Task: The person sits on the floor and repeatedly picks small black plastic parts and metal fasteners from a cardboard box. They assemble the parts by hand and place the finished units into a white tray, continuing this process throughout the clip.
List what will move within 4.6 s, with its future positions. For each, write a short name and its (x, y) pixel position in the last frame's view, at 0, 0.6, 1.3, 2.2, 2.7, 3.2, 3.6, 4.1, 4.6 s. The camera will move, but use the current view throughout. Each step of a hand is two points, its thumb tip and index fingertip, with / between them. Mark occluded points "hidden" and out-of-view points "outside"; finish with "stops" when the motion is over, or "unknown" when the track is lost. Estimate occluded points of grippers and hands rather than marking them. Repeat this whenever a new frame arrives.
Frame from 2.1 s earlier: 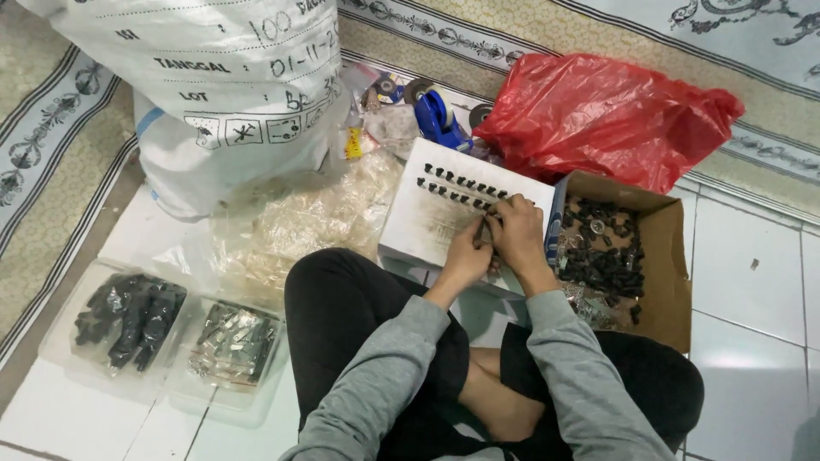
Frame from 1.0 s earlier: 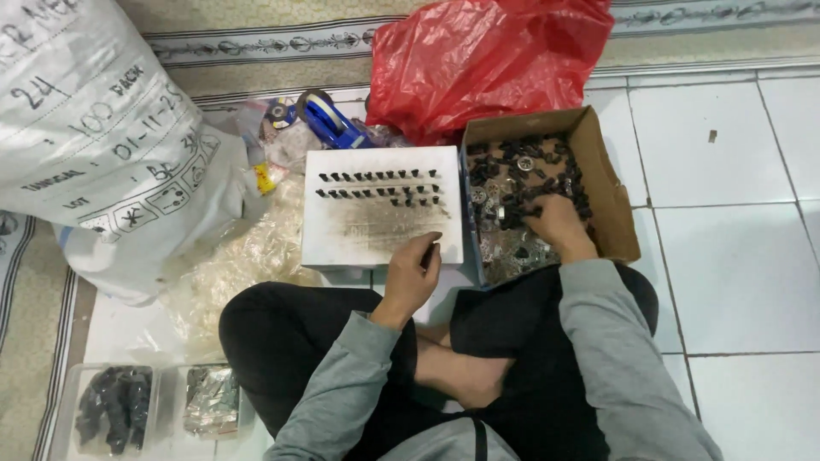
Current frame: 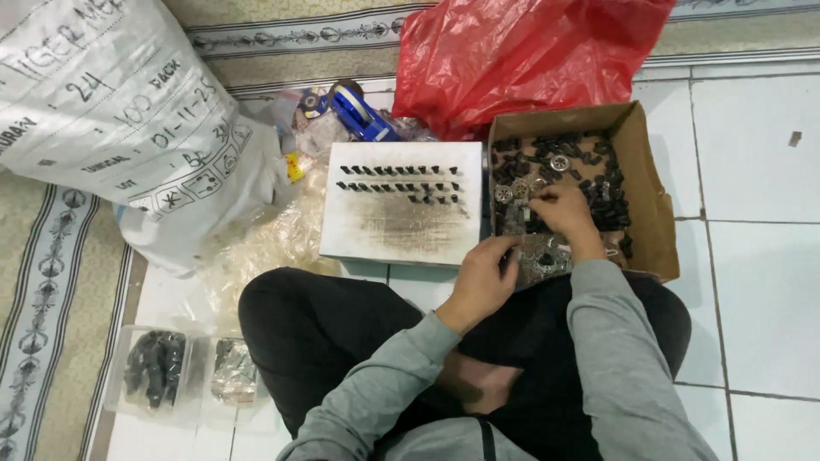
small black plastic part: hidden hidden hidden hidden hidden (538, 189) (543, 188) (522, 211) (475, 241)
left hand: (517, 251)/(523, 240) (487, 243)/(481, 220) (506, 220)/(507, 212) (519, 175)/(523, 176) (521, 177)/(523, 170) (535, 183)/(536, 176) (541, 183)/(540, 175) (507, 211)/(512, 201) (467, 245)/(473, 236)
right hand: (529, 204)/(537, 198) (510, 224)/(517, 222) (531, 214)/(529, 207) (517, 210)/(521, 204) (539, 193)/(535, 194) (540, 191)/(537, 197) (543, 192)/(546, 193) (546, 210)/(539, 214) (484, 244)/(482, 248)

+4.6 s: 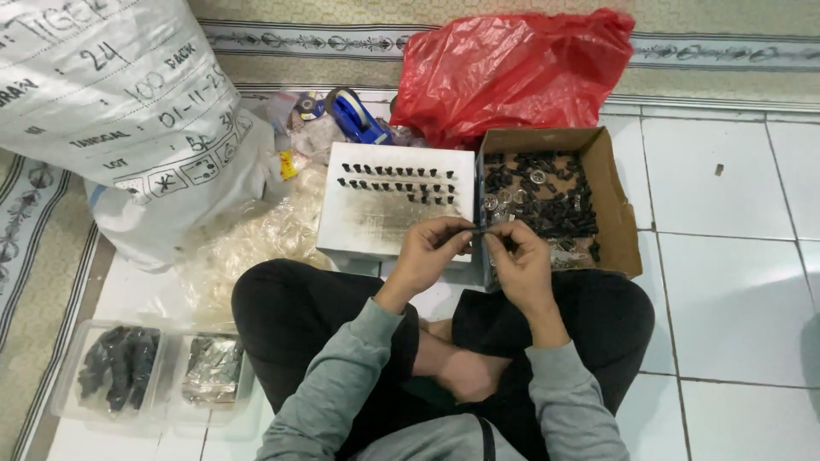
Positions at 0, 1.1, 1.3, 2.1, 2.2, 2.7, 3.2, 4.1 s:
small black plastic part: (479, 230) (405, 221) (394, 194) (390, 194) (401, 189) (411, 195) (412, 193) (394, 207)
left hand: (472, 234)/(477, 226) (405, 231)/(402, 215) (390, 225)/(384, 206) (402, 221)/(395, 204) (399, 220)/(395, 204) (399, 221)/(399, 208) (405, 218)/(406, 211) (403, 212)/(405, 203)
right hand: (488, 233)/(487, 236) (424, 222)/(424, 216) (410, 196)/(409, 193) (407, 199)/(408, 189) (416, 191)/(416, 181) (427, 203)/(427, 196) (427, 201)/(431, 199) (424, 208)/(423, 206)

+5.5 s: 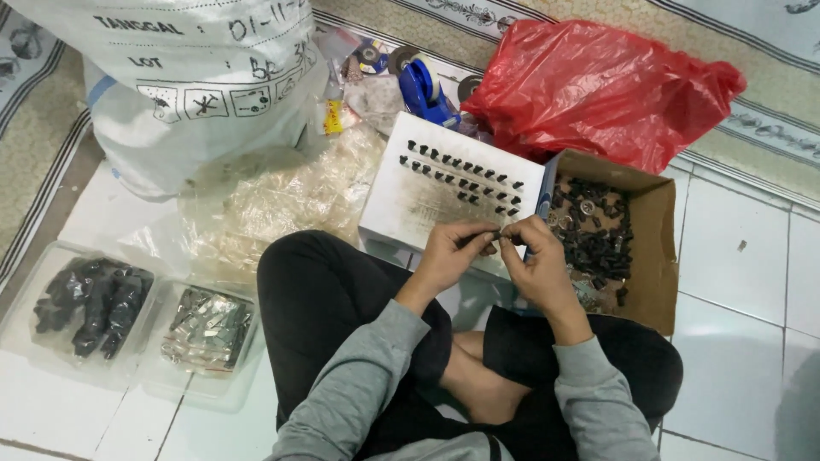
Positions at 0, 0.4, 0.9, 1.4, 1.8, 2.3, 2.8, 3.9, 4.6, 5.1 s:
small black plastic part: (497, 234) (495, 232) (499, 211) (488, 205) stops
left hand: (492, 234)/(499, 223) (490, 231)/(498, 223) (472, 230)/(476, 217) (475, 232)/(477, 222) (474, 230)/(476, 220) (517, 249)/(520, 237) (570, 247)/(567, 249) (586, 245)/(592, 246) (583, 249)/(576, 256) (607, 242)/(609, 233)
right hand: (504, 237)/(501, 238) (502, 235)/(500, 234) (507, 213)/(509, 208) (492, 209)/(494, 204) (495, 212)/(497, 202) (607, 245)/(616, 240) (593, 276)/(593, 270) (597, 257)/(596, 249) (598, 248)/(594, 249) (631, 246)/(623, 245)

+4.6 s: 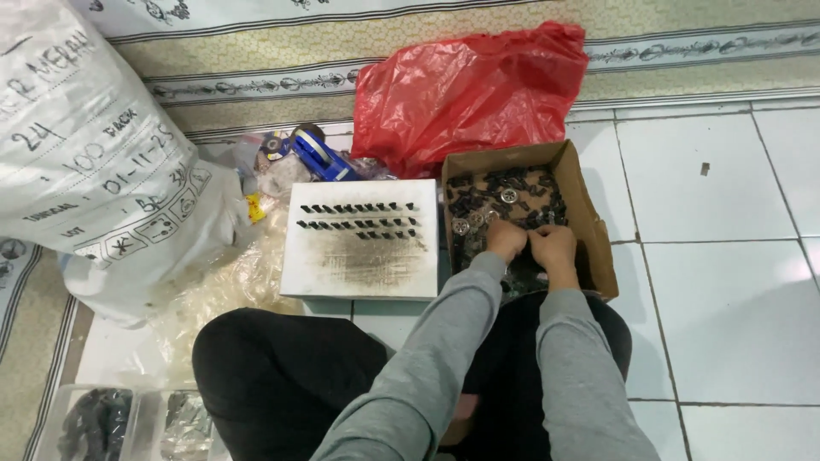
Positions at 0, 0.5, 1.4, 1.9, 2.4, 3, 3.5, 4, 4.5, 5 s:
small black plastic part: hidden (495, 226) (374, 283) (384, 290) (368, 256) (349, 233) stops
left hand: (523, 237)/(518, 247) (495, 232)/(497, 222) (370, 283)/(375, 273) (385, 287)/(387, 278) (348, 267)/(351, 253) (346, 259)/(343, 236) (344, 260)/(339, 238) (347, 262)/(336, 235) (484, 247)/(489, 241) (504, 206)/(508, 205)
right hand: (532, 232)/(533, 233) (537, 223)/(535, 225) (374, 285)/(372, 289) (377, 295)/(372, 298) (367, 258)/(370, 253) (358, 237)/(358, 232) (358, 240)/(355, 233) (383, 240)/(383, 233) (530, 250)/(534, 244) (526, 221)/(526, 207)

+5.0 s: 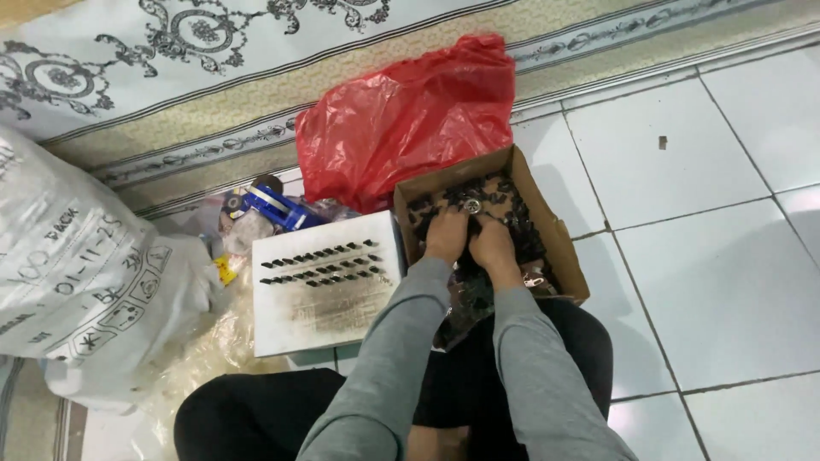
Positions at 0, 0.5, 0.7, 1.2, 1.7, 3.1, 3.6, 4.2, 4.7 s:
small black plastic part: hidden hidden hidden hidden (337, 308) (315, 337) (324, 328) (326, 319) (313, 312)
left hand: (459, 219)/(463, 216) (466, 225)/(478, 222) (466, 225)/(475, 224) (468, 227)/(472, 218) (332, 312)/(334, 296) (305, 341)/(306, 330) (318, 330)/(325, 320) (323, 317)/(332, 308) (313, 309)/(322, 299)
right hand: (476, 233)/(476, 217) (487, 229)/(487, 226) (488, 228)/(487, 228) (501, 229)/(501, 229) (391, 295)/(389, 294) (320, 336)/(322, 336) (324, 332)/(324, 332) (321, 327)/(322, 324) (308, 324)/(309, 313)

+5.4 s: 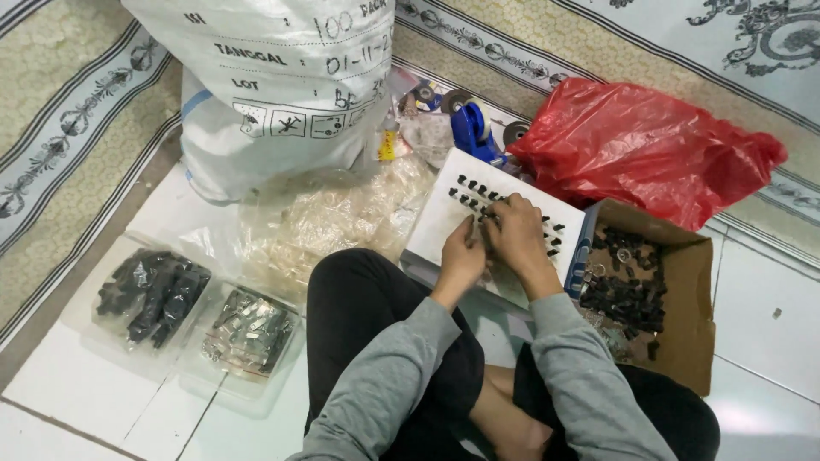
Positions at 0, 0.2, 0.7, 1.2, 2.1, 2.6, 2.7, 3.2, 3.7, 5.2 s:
small black plastic part: (484, 215) (479, 216) (482, 215) (524, 224) hidden hidden hidden hidden hidden (490, 218)
small black plastic part: hidden hidden hidden hidden hidden hidden hidden hidden (683, 283) (561, 298)
left hand: (485, 244)/(476, 215) (479, 242)/(472, 219) (481, 237)/(477, 215) (528, 236)/(525, 214) (643, 265)/(648, 264) (643, 264)/(643, 266) (649, 261)/(644, 265) (639, 272)/(627, 278) (678, 282)/(676, 272) (556, 300)/(560, 285)
right hand: (488, 222)/(490, 217) (484, 222)/(488, 217) (485, 222)/(487, 213) (519, 233)/(523, 223) (650, 276)/(650, 266) (675, 265)/(663, 266) (649, 269)/(647, 264) (634, 277)/(630, 278) (666, 279)/(661, 281) (568, 305)/(566, 301)

